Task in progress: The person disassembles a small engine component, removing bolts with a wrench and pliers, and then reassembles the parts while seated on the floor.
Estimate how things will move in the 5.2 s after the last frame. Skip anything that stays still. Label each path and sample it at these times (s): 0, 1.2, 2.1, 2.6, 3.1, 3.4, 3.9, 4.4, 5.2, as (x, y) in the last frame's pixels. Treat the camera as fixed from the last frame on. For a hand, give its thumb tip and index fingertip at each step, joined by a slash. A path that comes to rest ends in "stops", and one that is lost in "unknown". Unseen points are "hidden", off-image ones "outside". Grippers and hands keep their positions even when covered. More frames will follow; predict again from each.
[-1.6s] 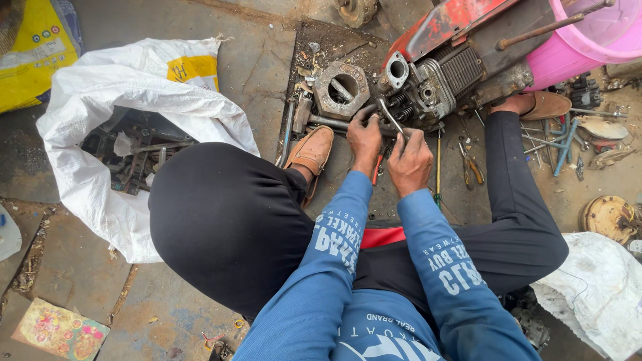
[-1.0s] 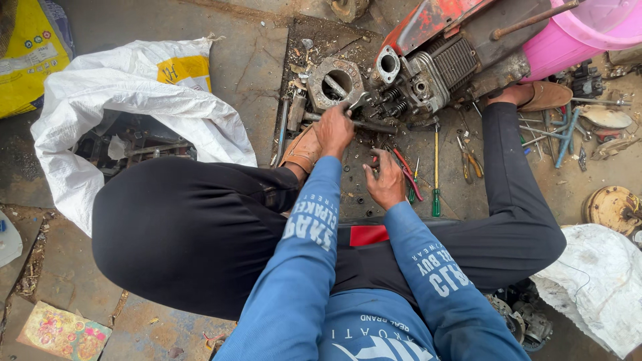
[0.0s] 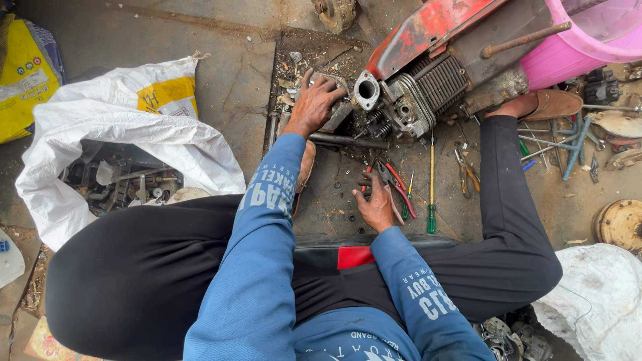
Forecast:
silver open-ended wrench: (339, 94) (323, 102) (340, 120) (339, 108) (335, 95) (338, 96) hidden hidden (335, 107)
left hand: (327, 102)/(344, 96) (352, 111)/(344, 111) (351, 119)/(347, 122) (331, 108)/(329, 107) (335, 94)/(334, 92) (339, 97)/(332, 92) (335, 91)/(338, 93) (340, 91)/(341, 92) (345, 112)/(337, 114)

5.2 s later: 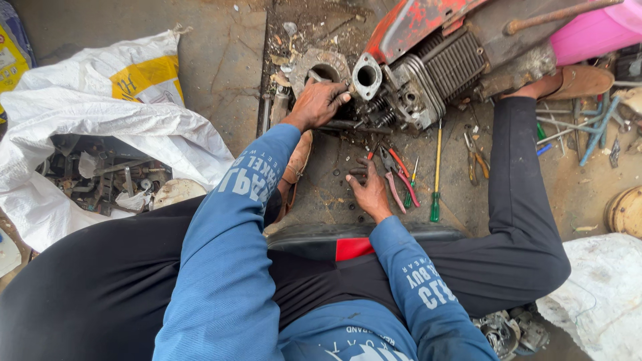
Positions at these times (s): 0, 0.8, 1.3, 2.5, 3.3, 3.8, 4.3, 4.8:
silver open-ended wrench: (339, 90) (342, 101) (337, 101) (343, 67) (341, 90) (339, 102) (338, 95) (338, 87)
left hand: (351, 97)/(342, 97) (352, 108)/(347, 102) (342, 106)/(337, 102) (342, 85)/(339, 77) (345, 86)/(342, 80) (351, 104)/(346, 111) (351, 107)/(347, 108) (355, 100)/(354, 97)

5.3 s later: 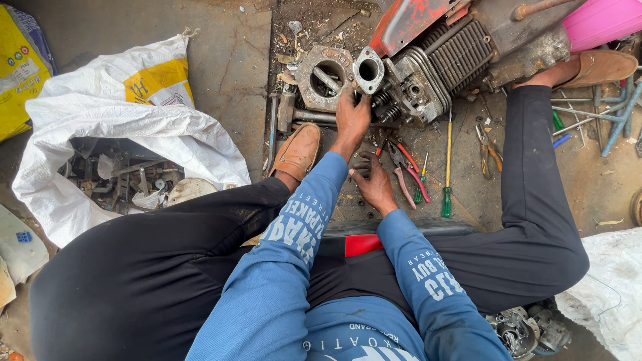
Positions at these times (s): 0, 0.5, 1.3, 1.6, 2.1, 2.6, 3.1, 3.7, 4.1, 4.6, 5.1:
silver open-ended wrench: hidden hidden (370, 151) (359, 150) (332, 137) (333, 100) (332, 99) (331, 98) (331, 97) (334, 101) hidden
left hand: (367, 90)/(351, 82) (365, 91)/(356, 84) (373, 152)/(375, 149) (360, 146)/(361, 144) (332, 121)/(335, 119) (338, 105)/(336, 97) (340, 92)/(338, 90) (335, 86)/(342, 79) (345, 98)/(340, 100) (346, 102)/(344, 100) (338, 92)/(330, 91)
right hand: (351, 172)/(362, 153) (352, 172)/(363, 153) (370, 164)/(365, 161) (360, 172)/(356, 167) (328, 161)/(328, 156) (329, 163)/(334, 152) (330, 167)/(337, 155) (331, 166)/(338, 155) stops

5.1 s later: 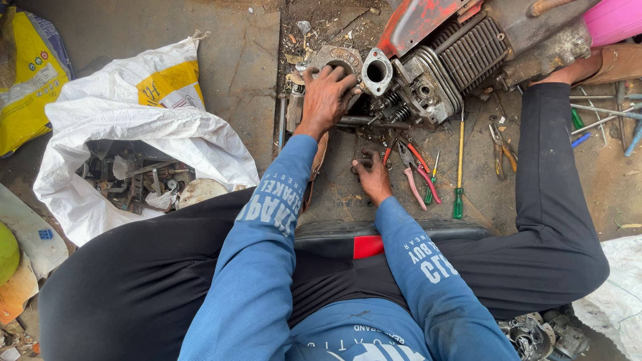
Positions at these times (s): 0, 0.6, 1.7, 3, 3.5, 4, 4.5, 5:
silver open-ended wrench: hidden hidden (356, 93) (354, 104) (362, 137) (368, 155) (368, 153) (338, 157)
left hand: (361, 90)/(352, 89) (353, 73)/(354, 73) (365, 91)/(365, 89) (365, 100)/(359, 100) (345, 106)/(358, 125) (363, 97)/(356, 89) (371, 95)/(366, 96) (370, 92)/(368, 90)
right hand: (355, 163)/(363, 151) (355, 163)/(363, 151) (355, 164)/(364, 151) (356, 164)/(363, 152) (353, 155)/(357, 144) (352, 159)/(351, 164) (354, 162)/(356, 167) (382, 167)/(389, 170)

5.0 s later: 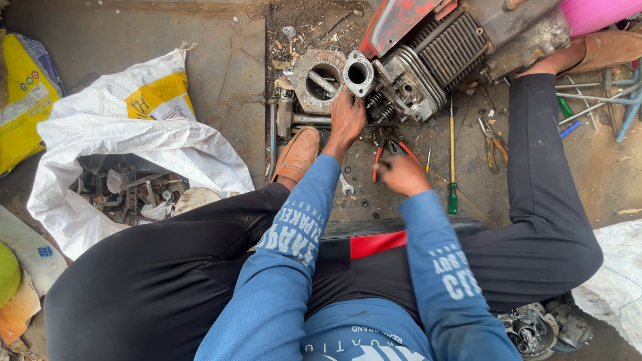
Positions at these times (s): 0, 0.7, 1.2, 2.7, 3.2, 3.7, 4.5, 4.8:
silver open-ended wrench: (343, 180) (343, 180) (343, 180) (343, 180) (343, 180) (343, 180) (333, 171) (329, 158)
left hand: (358, 93)/(356, 91) (364, 90)/(357, 85) (363, 92)/(357, 84) (348, 83)/(350, 79) unknown
right hand: (374, 165)/(382, 167) (400, 63)/(417, 42) (397, 64)/(415, 46) (400, 155)/(409, 144) (351, 180)/(354, 171) (337, 187)/(349, 177) (341, 189)/(351, 182) (327, 173)/(335, 174)

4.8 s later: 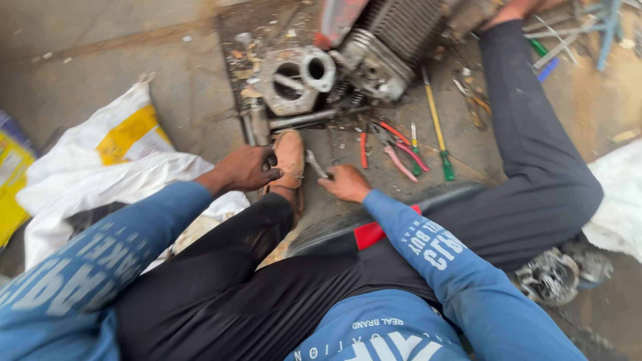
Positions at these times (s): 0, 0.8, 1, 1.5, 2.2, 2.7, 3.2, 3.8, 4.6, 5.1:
silver open-ended wrench: (317, 166) (305, 128) (302, 119) (294, 95) hidden hidden hidden hidden hidden (279, 79)
left hand: (279, 170)/(271, 159) (249, 143)/(245, 142) (253, 112)/(262, 101) (284, 103)/(287, 97) (294, 82)/(291, 77) (299, 90)/(301, 84) (300, 80)/(298, 70) (298, 88)/(298, 81) (306, 89)/(307, 85) (313, 105)/(312, 104)
right hand: (319, 180)/(328, 177) (332, 203)/(337, 190) (335, 198)/(339, 185) (336, 202)/(339, 188) stops

